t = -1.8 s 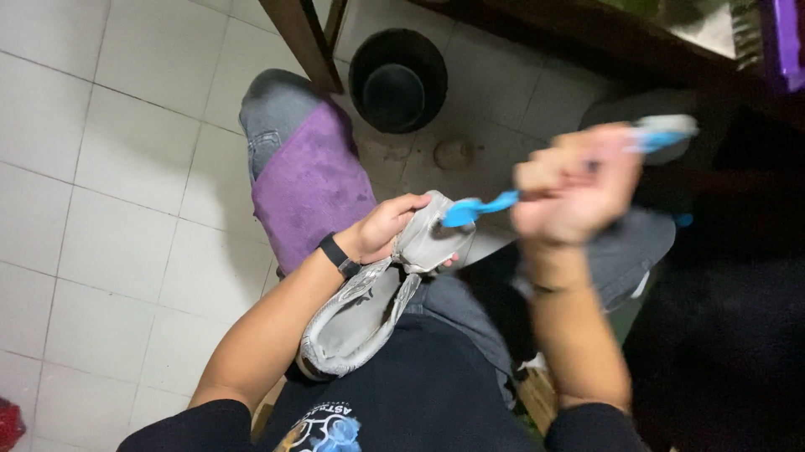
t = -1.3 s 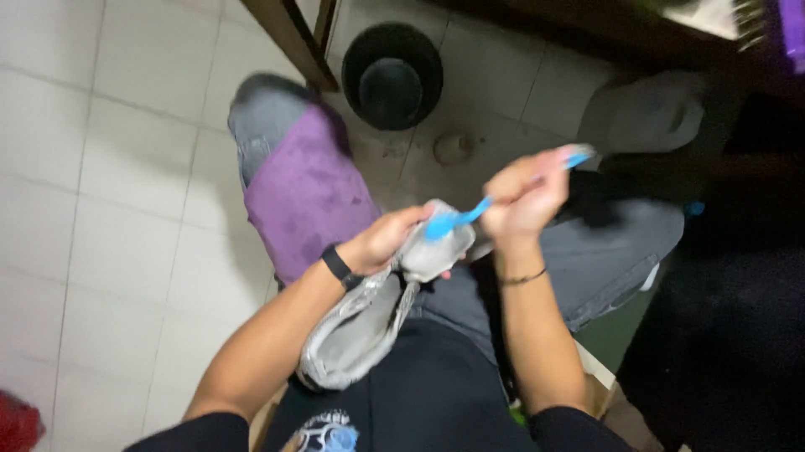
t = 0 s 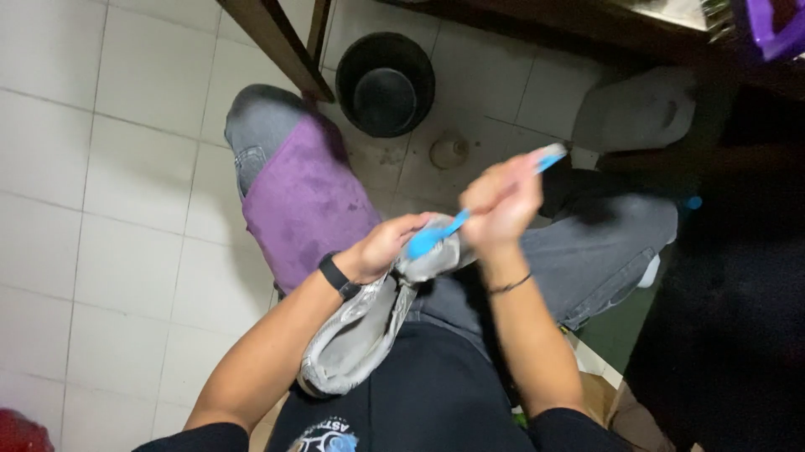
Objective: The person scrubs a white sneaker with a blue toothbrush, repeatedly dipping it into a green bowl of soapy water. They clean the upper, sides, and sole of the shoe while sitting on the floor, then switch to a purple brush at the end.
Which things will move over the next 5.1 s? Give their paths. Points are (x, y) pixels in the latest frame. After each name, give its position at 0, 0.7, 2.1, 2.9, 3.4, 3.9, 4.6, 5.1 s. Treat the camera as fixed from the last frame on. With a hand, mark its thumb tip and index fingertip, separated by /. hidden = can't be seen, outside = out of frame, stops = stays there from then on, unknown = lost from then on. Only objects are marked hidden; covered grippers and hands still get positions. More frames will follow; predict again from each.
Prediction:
blue toothbrush: (485, 205) (465, 219) (487, 201) (505, 186) (490, 199) (559, 181) outside hidden
left hand: (432, 216)/(445, 221) (422, 205)/(443, 205) (422, 213)/(438, 218) (420, 210)/(437, 214) (423, 216)/(439, 223) (414, 215)/(423, 232) (425, 246)/(419, 234) (420, 236)/(426, 230)
right hand: (531, 162)/(505, 189) (527, 168)/(503, 197) (541, 158)/(512, 187) (548, 152)/(518, 182) (539, 157)/(513, 185) (613, 146)/(580, 177) unknown

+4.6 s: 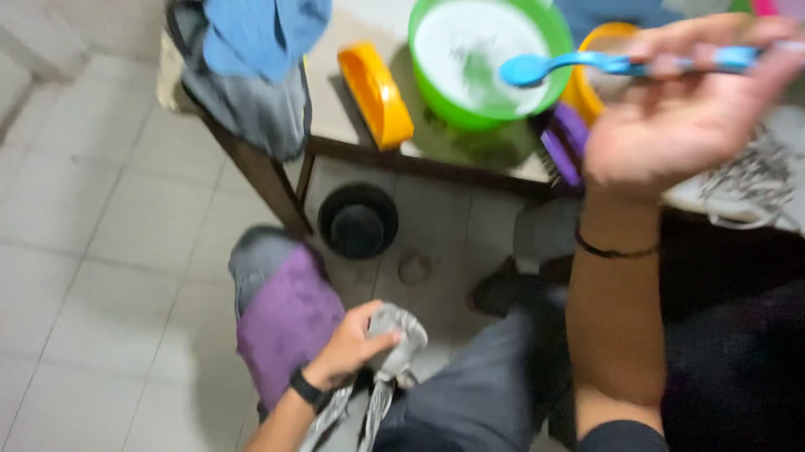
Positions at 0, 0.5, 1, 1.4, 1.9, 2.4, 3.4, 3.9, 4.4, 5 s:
white sneaker: (371, 395) (359, 391) (350, 398) (353, 407) (357, 402) (359, 400) (359, 399) (359, 401) (359, 404) (359, 411)
blue toothbrush: (654, 64) (639, 21) (609, 181) (433, 317) (437, 316) (455, 300) (474, 289) (464, 297) (465, 298) (467, 309)
left hand: (402, 334)/(396, 325) (397, 325)/(401, 321) (399, 323)/(402, 326) (390, 319)/(391, 317) (396, 317)/(394, 312) (397, 317)/(389, 308) (401, 323)/(397, 307) (400, 324)/(400, 309) (407, 330)/(412, 317) (406, 330)/(405, 319)
right hand: (795, 56)/(762, 17) outside/(708, 7) (697, 156)/(670, 164) (465, 275)/(451, 299) (471, 274)/(455, 299) (496, 263)/(477, 286) (516, 256)/(502, 275) (501, 259)/(487, 279) (503, 260)/(488, 280) (514, 270)/(494, 293)

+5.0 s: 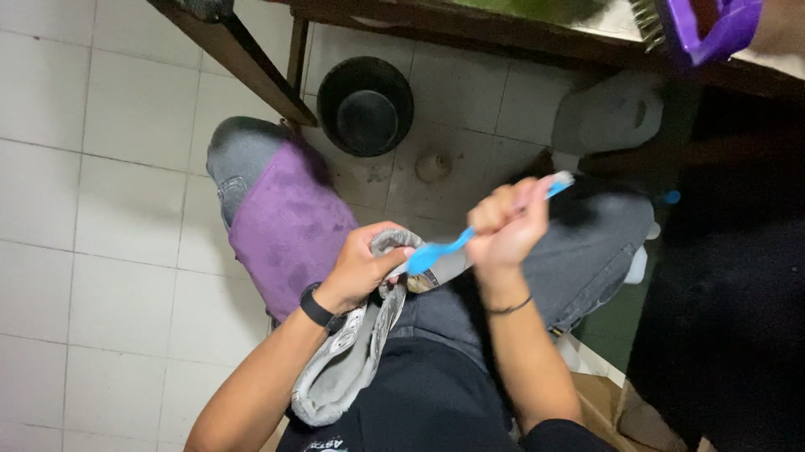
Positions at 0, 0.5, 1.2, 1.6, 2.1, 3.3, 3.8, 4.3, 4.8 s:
white sneaker: (361, 329) (362, 325) (363, 327) (359, 325) (361, 329) (354, 321) (366, 304) stops
blue toothbrush: (489, 225) (494, 232) (498, 227) (532, 204) (484, 235) (591, 163) outside outside outside
left hand: (415, 246)/(415, 233) (418, 244)/(421, 241) (421, 249)/(420, 254) (410, 247)/(409, 251) (416, 247)/(415, 252) (400, 234)/(406, 228) (393, 248)/(403, 244) (395, 245)/(397, 243) (381, 242)/(389, 223)
right hand: (557, 178)/(526, 206) (562, 187)/(526, 217) (570, 184)/(531, 210) (605, 174)/(567, 195) (554, 193)/(516, 218) (703, 145)/(627, 154) unknown

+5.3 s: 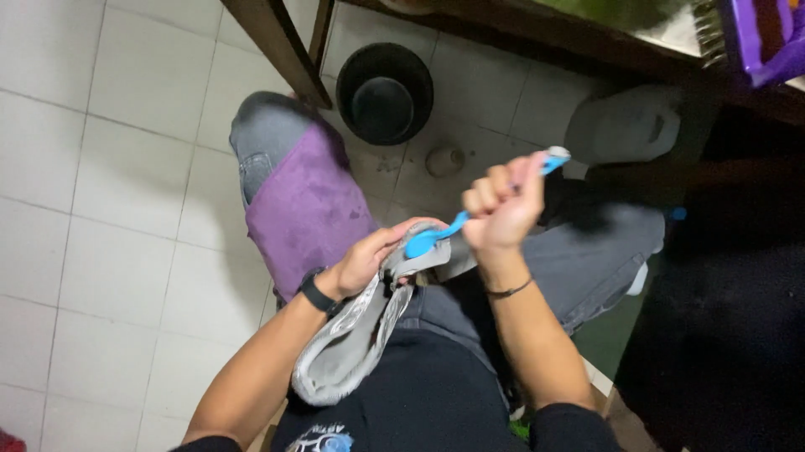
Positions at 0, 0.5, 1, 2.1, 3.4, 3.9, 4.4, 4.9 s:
blue toothbrush: (485, 205) (498, 214) (505, 216) (514, 210) (494, 223) (495, 218) (512, 212) (506, 220)
left hand: (403, 232)/(437, 220) (410, 224)/(453, 220) (414, 220)/(455, 215) (416, 226)/(454, 220) (422, 227)/(466, 225) (426, 234)/(468, 233) (416, 225)/(452, 229) (428, 231)/(459, 236)
right hand: (544, 156)/(515, 187) (558, 175)/(533, 197) (570, 176)/(541, 198) (582, 174)/(549, 194) (558, 183)/(523, 209) (562, 180)/(529, 203) (581, 177)/(548, 197) (576, 185)/(538, 205)

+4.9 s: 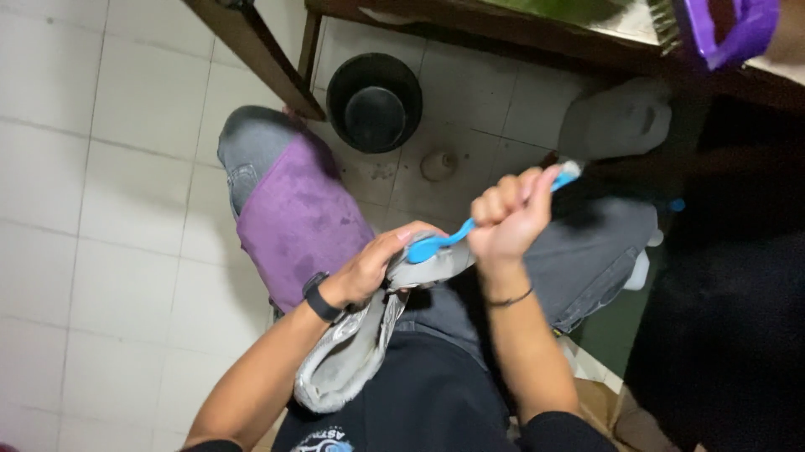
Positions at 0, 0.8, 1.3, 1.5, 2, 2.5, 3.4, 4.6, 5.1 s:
blue toothbrush: (492, 213) (495, 217) (522, 203) (664, 174) outside (627, 39) (467, 232) (465, 236) (462, 239)
left hand: (411, 229)/(444, 232) (402, 251)/(411, 242) (394, 234)/(402, 225) (386, 228)/(392, 222) (386, 229)/(356, 258) (395, 230)/(405, 238) (413, 240)/(413, 261) (414, 244)/(419, 268) (418, 245)/(412, 273)
right hand: (558, 173)/(522, 197) (564, 196)/(533, 216) (594, 185)/(555, 202) (775, 188)/(710, 174) outside unknown

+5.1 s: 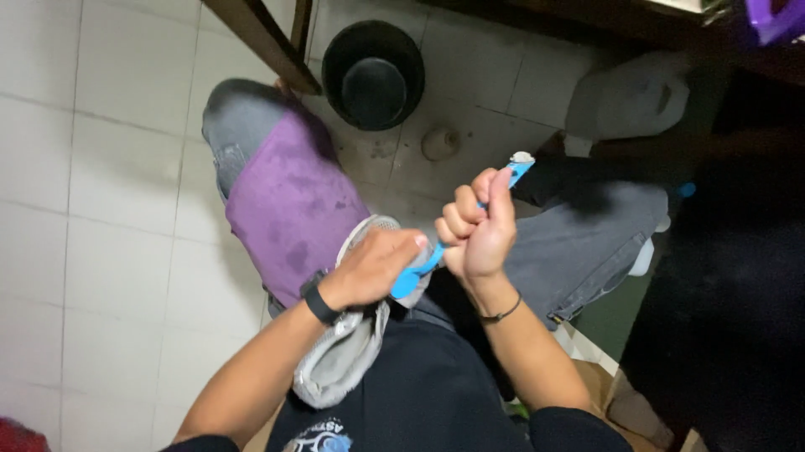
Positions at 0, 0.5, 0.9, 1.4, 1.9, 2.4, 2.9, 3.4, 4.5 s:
blue toothbrush: (462, 227) (466, 227) (500, 201) (493, 205) (493, 203) (491, 206) (502, 199) (500, 200) (486, 210)
right hand: (525, 163)/(501, 193) (529, 162)/(505, 191) (556, 156)/(528, 183) (547, 157)/(521, 184) (546, 155)/(521, 182) (544, 157)/(519, 185) (551, 156)/(525, 181) (545, 154)/(520, 181) (541, 153)/(515, 180)

